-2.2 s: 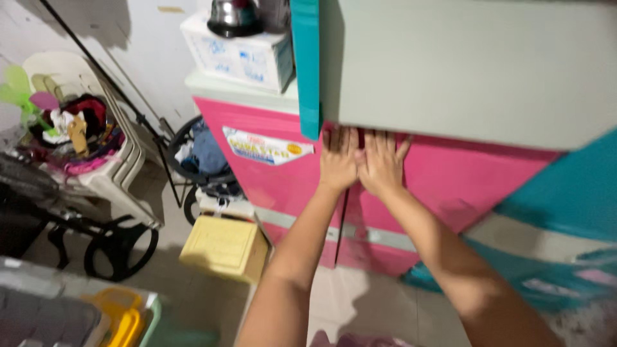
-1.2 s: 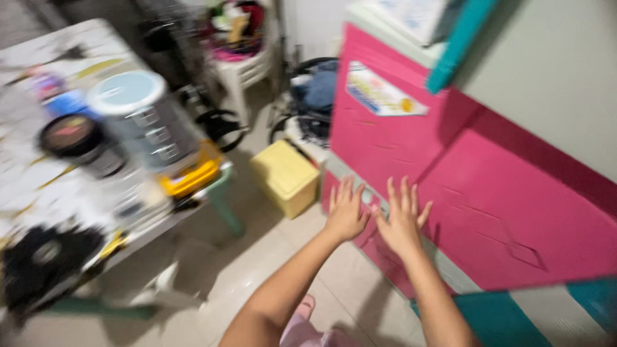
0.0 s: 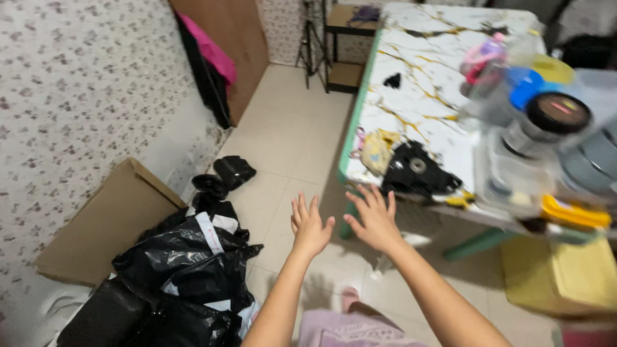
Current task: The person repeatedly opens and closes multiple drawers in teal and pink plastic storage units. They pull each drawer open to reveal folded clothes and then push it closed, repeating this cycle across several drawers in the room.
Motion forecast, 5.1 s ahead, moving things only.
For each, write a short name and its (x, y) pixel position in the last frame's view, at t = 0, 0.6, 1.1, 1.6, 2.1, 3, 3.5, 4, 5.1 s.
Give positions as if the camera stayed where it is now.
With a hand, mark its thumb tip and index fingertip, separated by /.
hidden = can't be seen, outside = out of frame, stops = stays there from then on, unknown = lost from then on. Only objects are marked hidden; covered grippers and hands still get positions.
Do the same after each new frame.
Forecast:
brown wooden door: (234, 39) (234, 39) (234, 39) (234, 39) outside outside outside outside outside
left hand: (333, 221)/(314, 196) (283, 118)/(272, 102) (249, 65)/(240, 53) (203, 15)/(195, 1) outside outside outside outside outside
right hand: (347, 219)/(350, 196) (285, 114)/(287, 98) (245, 58)/(247, 47) (199, 7)/outside outside outside outside outside outside

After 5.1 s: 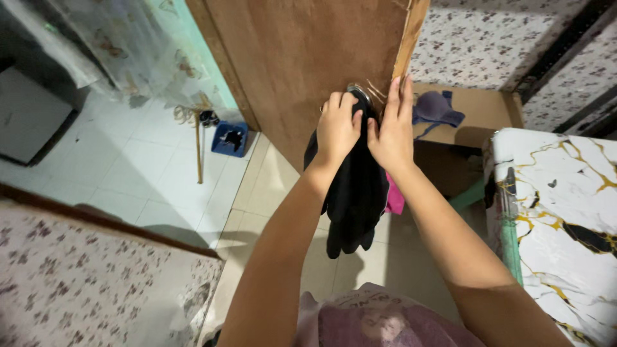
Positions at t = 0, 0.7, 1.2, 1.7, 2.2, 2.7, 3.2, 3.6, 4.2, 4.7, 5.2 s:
brown wooden door: (304, 58) (325, 39) (293, 26) (310, 14) (310, 14) hidden hidden hidden hidden hidden hidden
left hand: (358, 112)/(355, 99) (406, 83)/(405, 67) (386, 104)/(401, 78) (388, 226)/(405, 197) outside outside outside unknown
right hand: (373, 120)/(400, 78) (416, 126)/(446, 87) (408, 163)/(429, 130) (395, 232)/(425, 205) outside outside outside unknown

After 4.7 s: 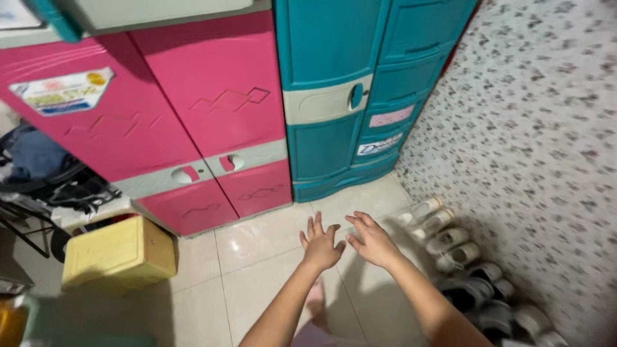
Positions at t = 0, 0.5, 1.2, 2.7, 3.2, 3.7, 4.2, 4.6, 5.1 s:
wide teal drawer: (347, 183) (347, 183) (347, 183) (356, 159) (367, 173) (373, 191) stops
teal drawer with Diamond label: (379, 147) (379, 147) (379, 147) (379, 147) (379, 147) (379, 147) (379, 147) (387, 118) (384, 119)
left hand: (346, 244)/(340, 225) (347, 191)/(341, 182) (375, 175)/(367, 166) (357, 154)/(355, 149) (371, 176)/(368, 171) (382, 200)/(373, 190) (387, 162)/(385, 153) (391, 126)/(396, 114) (383, 127)/(392, 116)
right hand: (350, 235)/(349, 215) (356, 179)/(354, 167) (375, 166)/(372, 155) (359, 153)/(356, 147) (375, 176)/(371, 169) (380, 198)/(374, 192) (390, 154)/(389, 148) (402, 123)/(401, 107) (395, 119)/(396, 110)

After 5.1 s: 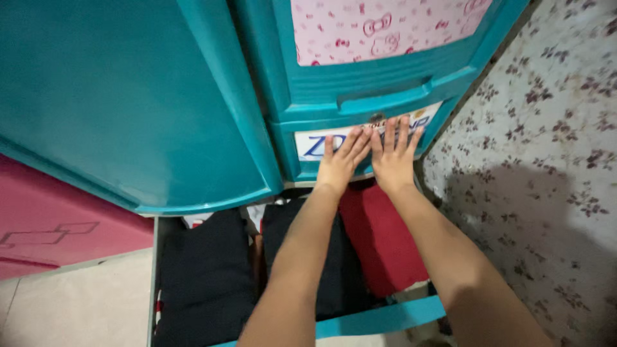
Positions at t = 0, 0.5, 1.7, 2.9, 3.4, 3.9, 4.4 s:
teal drawer with Diamond label: (366, 138) (374, 155) (409, 285) (412, 305) stops
teal drawer with pink sticker: (386, 34) (386, 34) (386, 34) (394, 56) (402, 41) (416, 64) (426, 131)
left hand: (351, 159)/(372, 138) (368, 187)/(381, 150) (418, 259)/(398, 262) (383, 115)/(430, 79) outside outside (523, 186)/(480, 27)
right hand: (378, 147)/(374, 129) (385, 175)/(389, 145) (416, 230)/(428, 247) (469, 42)/outside outside outside (582, 63)/(556, 35)

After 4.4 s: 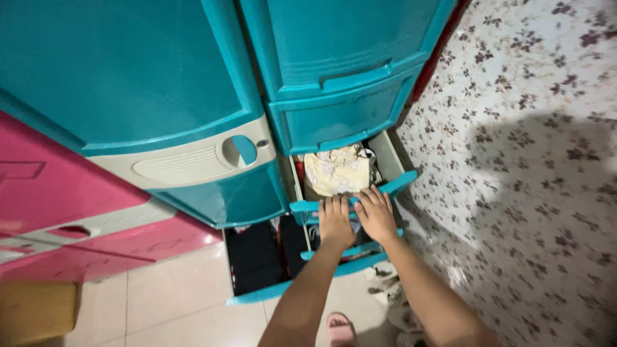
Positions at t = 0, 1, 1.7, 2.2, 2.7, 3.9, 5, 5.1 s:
teal drawer with pink sticker: (349, 193) (343, 242) stops
plain teal drawer: (345, 118) (337, 157) (350, 165) (348, 175) (360, 210) (361, 233) stops
plain teal drawer: (347, 39) (347, 39) (347, 39) (347, 39) (347, 39) (338, 116) (370, 150) (377, 163)
left hand: (351, 224)/(343, 194) (327, 172)/(325, 166) (329, 191)/(316, 180) (334, 194)/(330, 168) (347, 241)/(346, 216) (332, 137)/(348, 120) (374, 168)/(367, 146) (382, 185)/(376, 163)
right hand: (357, 204)/(357, 195) (348, 178)/(345, 155) (343, 170)/(344, 151) (344, 176)/(348, 167) (361, 228)/(363, 215) (350, 128)/(346, 122) (377, 159)/(384, 141) (386, 175)/(391, 157)

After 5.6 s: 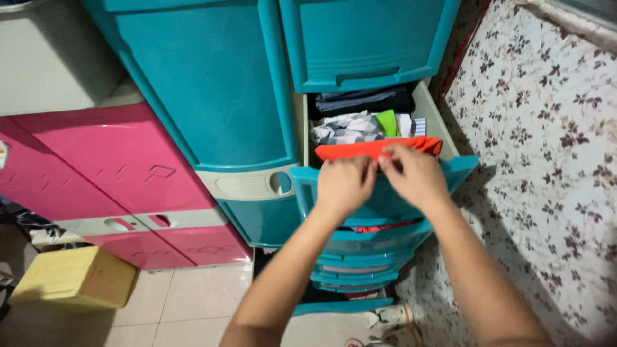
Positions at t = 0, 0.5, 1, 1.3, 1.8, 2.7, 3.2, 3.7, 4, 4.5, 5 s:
plain teal drawer: (381, 178) (380, 193) stops
plain teal drawer: (368, 40) (368, 28) (372, 36) (381, 51) (381, 47) (414, 84) (364, 109) stops
left hand: (372, 169)/(365, 164) (352, 70)/(360, 34) (358, 67)/(366, 40) (362, 88)/(372, 52) (372, 14)/outside (392, 84)/(390, 36) (268, 211)/(256, 187) (269, 226)/(262, 206) (276, 212)/(271, 196) (290, 197)/(282, 180) (278, 215)/(276, 192)
right hand: (381, 161)/(387, 153) (381, 65)/(365, 35) (379, 63)/(370, 40) (392, 85)/(380, 53) (378, 32)/outside (393, 76)/(405, 36) (280, 202)/(274, 162) (265, 226)/(255, 203) (273, 220)/(264, 196) (275, 207)/(275, 180) (262, 222)/(265, 194)

